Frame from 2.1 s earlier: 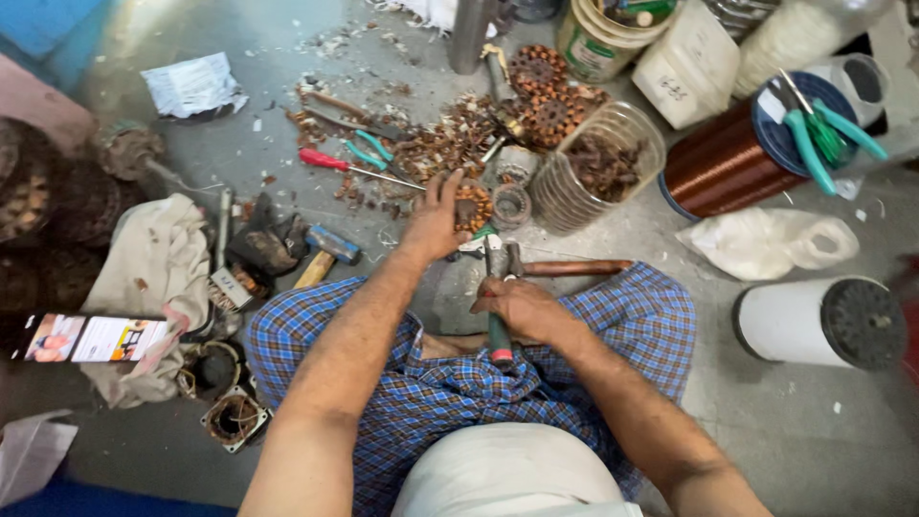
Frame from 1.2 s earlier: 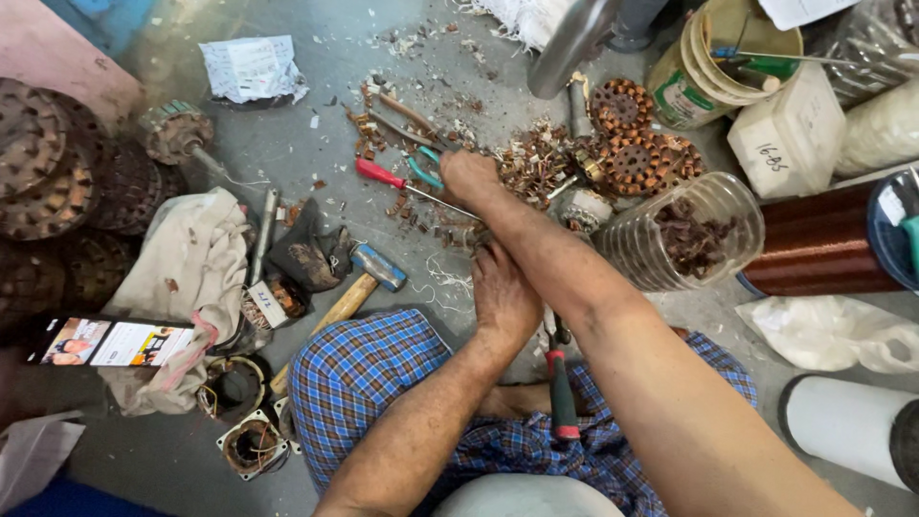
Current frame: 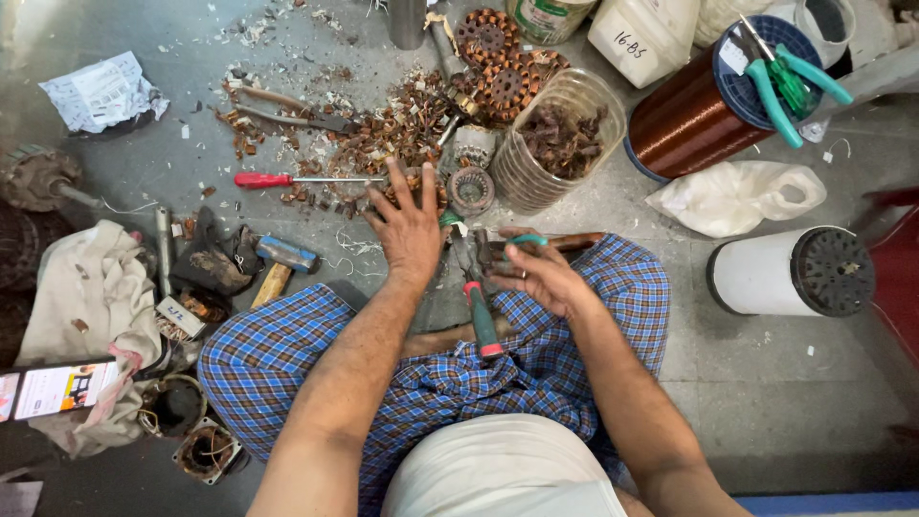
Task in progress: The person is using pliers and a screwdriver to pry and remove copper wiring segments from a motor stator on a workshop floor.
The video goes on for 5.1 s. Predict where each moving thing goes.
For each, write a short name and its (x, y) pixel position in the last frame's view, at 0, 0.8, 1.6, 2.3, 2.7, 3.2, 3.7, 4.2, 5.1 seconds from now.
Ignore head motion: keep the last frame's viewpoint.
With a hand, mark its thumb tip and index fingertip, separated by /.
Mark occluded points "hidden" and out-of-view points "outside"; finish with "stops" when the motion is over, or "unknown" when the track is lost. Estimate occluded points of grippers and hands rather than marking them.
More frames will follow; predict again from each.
teal-handled pliers: (514, 243) (525, 260) (485, 259) (465, 233) (467, 239) (462, 255) (457, 254) (466, 252) (440, 278)
round motor stator with shaft: (421, 194) (386, 174) (395, 184) (397, 190) (397, 190) (388, 182) (385, 181) (385, 183) (394, 185)
left hand: (447, 230)/(424, 166) (409, 179)/(353, 150) (334, 165)/(363, 141) (368, 165)/(356, 140) (373, 166)/(359, 141) (384, 174)/(349, 140) (391, 173)/(357, 139) (360, 189)/(341, 139) (370, 193)/(352, 136)
right hand: (513, 248)/(510, 236) (547, 262)/(528, 245) (476, 290)/(491, 275) (476, 263)/(495, 242) (471, 270)/(493, 248) (449, 272)/(473, 263) (449, 277)/(464, 283) (464, 280)/(484, 258) (470, 269)/(440, 297)

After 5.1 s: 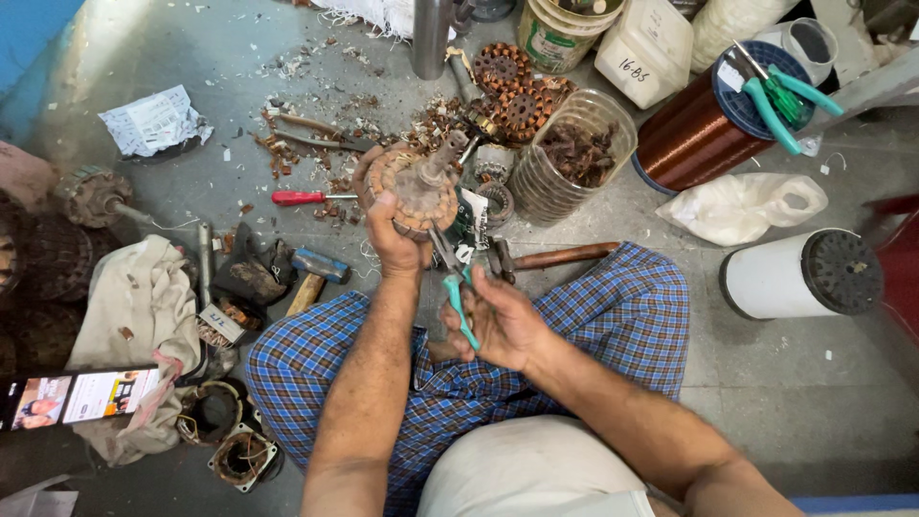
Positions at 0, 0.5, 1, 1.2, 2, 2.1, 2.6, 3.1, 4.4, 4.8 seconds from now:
teal-handled pliers: (455, 276) (474, 254) (482, 239) (481, 237) (478, 297) (469, 296) (487, 264) (508, 248) (639, 153) (610, 160)
round motor stator with shaft: (412, 191) (399, 191) (419, 172) (417, 172) (459, 199) (446, 191) (436, 184) (431, 190) (421, 185) (423, 189)
copper wire segment: hidden hidden hidden hidden hidden hidden hidden hidden (621, 96) (569, 146)
left hand: (391, 198)/(375, 148) (397, 186)/(363, 160) (411, 181)/(373, 143) (385, 171)/(401, 148) (428, 192)/(470, 180) (415, 201)/(446, 171) (430, 192)/(404, 187) (422, 188)/(410, 184) (413, 188)/(385, 185) (410, 183)/(408, 185)
right hand: (482, 268)/(454, 295) (468, 254)/(469, 278) (466, 256)/(493, 254) (467, 253)/(501, 240) (497, 294)/(492, 335) (490, 292)/(483, 337) (504, 262)/(484, 285) (513, 271)/(520, 253) (628, 169)/(624, 177) (623, 173)/(626, 164)

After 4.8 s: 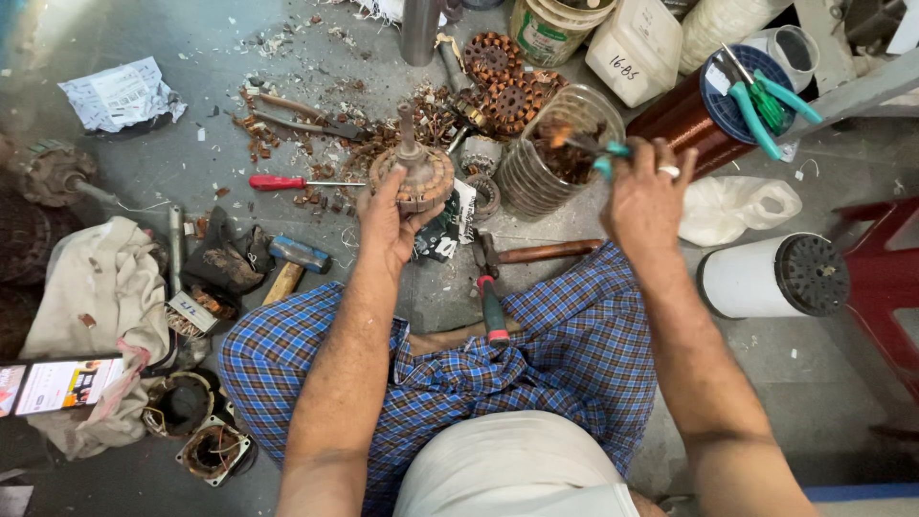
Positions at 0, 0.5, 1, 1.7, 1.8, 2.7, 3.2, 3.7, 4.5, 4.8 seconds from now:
teal-handled pliers: (600, 152) (584, 156) (619, 154) (534, 128) (533, 132) (547, 121) (494, 190) (474, 195) (462, 207) (463, 214)
copper wire segment: (557, 138) (551, 131) (544, 124) stops
left hand: (399, 170)/(395, 172) (405, 176)/(404, 161) (411, 177)/(397, 180) (402, 184)/(373, 195) (405, 177)/(391, 175) (396, 174)/(391, 162) (390, 170)/(362, 183) (392, 168)/(358, 184) (392, 170)/(356, 168) (396, 172)/(365, 169)
right hand: (613, 166)/(615, 157) (580, 175)/(591, 172) (626, 183)/(630, 169) (549, 152)/(541, 134) (550, 156)/(542, 137) (534, 156)/(549, 159) (505, 215)/(508, 193) (491, 216)/(500, 199) (460, 236)/(485, 221) (450, 236)/(484, 225)

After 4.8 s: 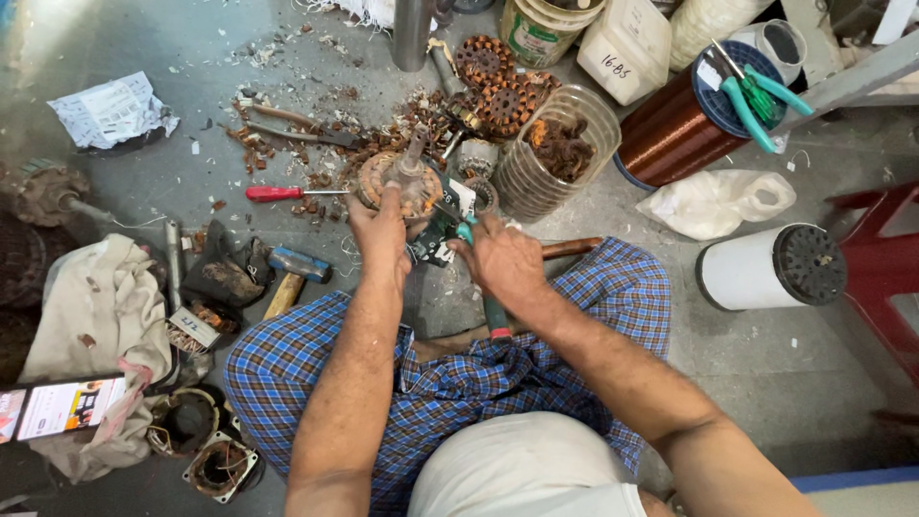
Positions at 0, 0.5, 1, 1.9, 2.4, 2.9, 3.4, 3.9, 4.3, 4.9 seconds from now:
teal-handled pliers: (461, 225) (535, 223) (611, 154) (484, 207) (487, 212) (475, 222) (477, 222) (493, 251) (569, 238) (617, 159)
round motor stator with shaft: (399, 184) (402, 179) (399, 190) (408, 192) (406, 188) (404, 190) (416, 191) (441, 191) (428, 190) (416, 196)
copper wire segment: (428, 205) (511, 170) hidden hidden hidden hidden hidden hidden hidden hidden
copper wire segment: hidden hidden hidden hidden (429, 196) (432, 194) (444, 193) (479, 211) (567, 177) (568, 145)
left hand: (392, 187)/(361, 184) (388, 173)/(360, 170) (393, 184)/(368, 185) (396, 188)/(361, 197) (393, 186)/(365, 201) (393, 182)/(362, 198) (405, 186)/(365, 190) (432, 184)/(407, 162) (426, 189)/(399, 162) (405, 193)/(398, 192)
right hand: (449, 248)/(482, 236) (530, 221)/(521, 250) (622, 186)/(627, 168) (511, 241)/(517, 210) (509, 235)/(512, 208) (495, 252)/(501, 249) (470, 237)/(492, 262) (524, 244)/(490, 267) (595, 243)/(569, 221) (635, 178)/(642, 178)

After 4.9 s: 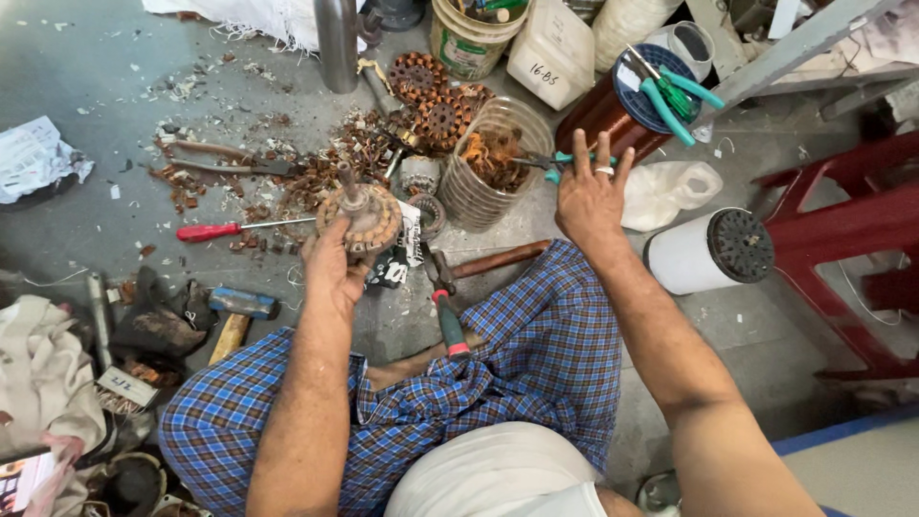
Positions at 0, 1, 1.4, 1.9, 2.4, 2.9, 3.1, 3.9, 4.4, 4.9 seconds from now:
teal-handled pliers: (550, 164) (422, 241) (421, 254) (422, 253) (417, 253) (521, 184) (544, 162) (428, 232) (426, 247) (425, 261)
copper wire segment: hidden hidden hidden hidden (384, 233) (503, 150) (506, 158) hidden hidden hidden
left hand: (347, 217)/(340, 216) (338, 214)/(321, 219) (338, 218)/(309, 233) (337, 214)/(321, 219) (348, 211)/(321, 210) (336, 211)/(303, 206) (341, 217)/(330, 217) (340, 218)/(310, 228) (338, 223)/(301, 227) (341, 228)/(311, 232)
right hand: (568, 181)/(576, 179) (459, 258)/(454, 244) (442, 276)/(449, 259) (447, 276)/(447, 253) (409, 279)/(443, 267) (510, 208)/(507, 218) (553, 174)/(563, 163) (444, 276)/(453, 222) (449, 268)/(450, 258) (433, 290)/(444, 285)

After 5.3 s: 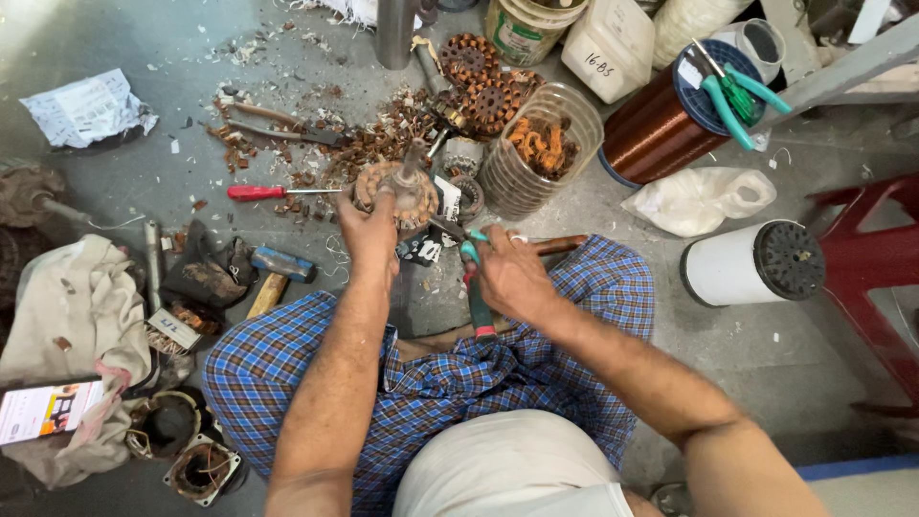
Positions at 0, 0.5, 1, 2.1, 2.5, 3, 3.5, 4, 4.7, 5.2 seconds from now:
teal-handled pliers: (464, 238) (472, 242) (467, 250) (461, 283) (443, 278) (475, 226) (471, 223) (465, 226) (468, 235) (501, 271)
round motor stator with shaft: (396, 197) (395, 180) (407, 183) (428, 201) (392, 190) (394, 192) (396, 193) (394, 194) (401, 189) (419, 192)
copper wire segment: hidden hidden hidden hidden hidden (421, 206) (426, 210) (425, 201) (432, 208) (480, 226)
left hand: (386, 192)/(349, 184) (373, 179)/(339, 180) (394, 171)/(376, 158) (418, 184)/(401, 162) (367, 177)/(348, 159) (374, 188)/(345, 192) (379, 179)/(356, 180) (378, 191)/(335, 194) (389, 189)/(357, 176) (416, 182)/(398, 155)
right hand: (478, 265)/(481, 247) (475, 250)/(463, 263) (464, 252)/(465, 281) (467, 282)/(470, 323) (461, 277)/(446, 315) (473, 250)/(488, 233) (475, 244)/(487, 219) (458, 253)/(481, 232) (450, 256)/(480, 249) (522, 257)/(513, 308)

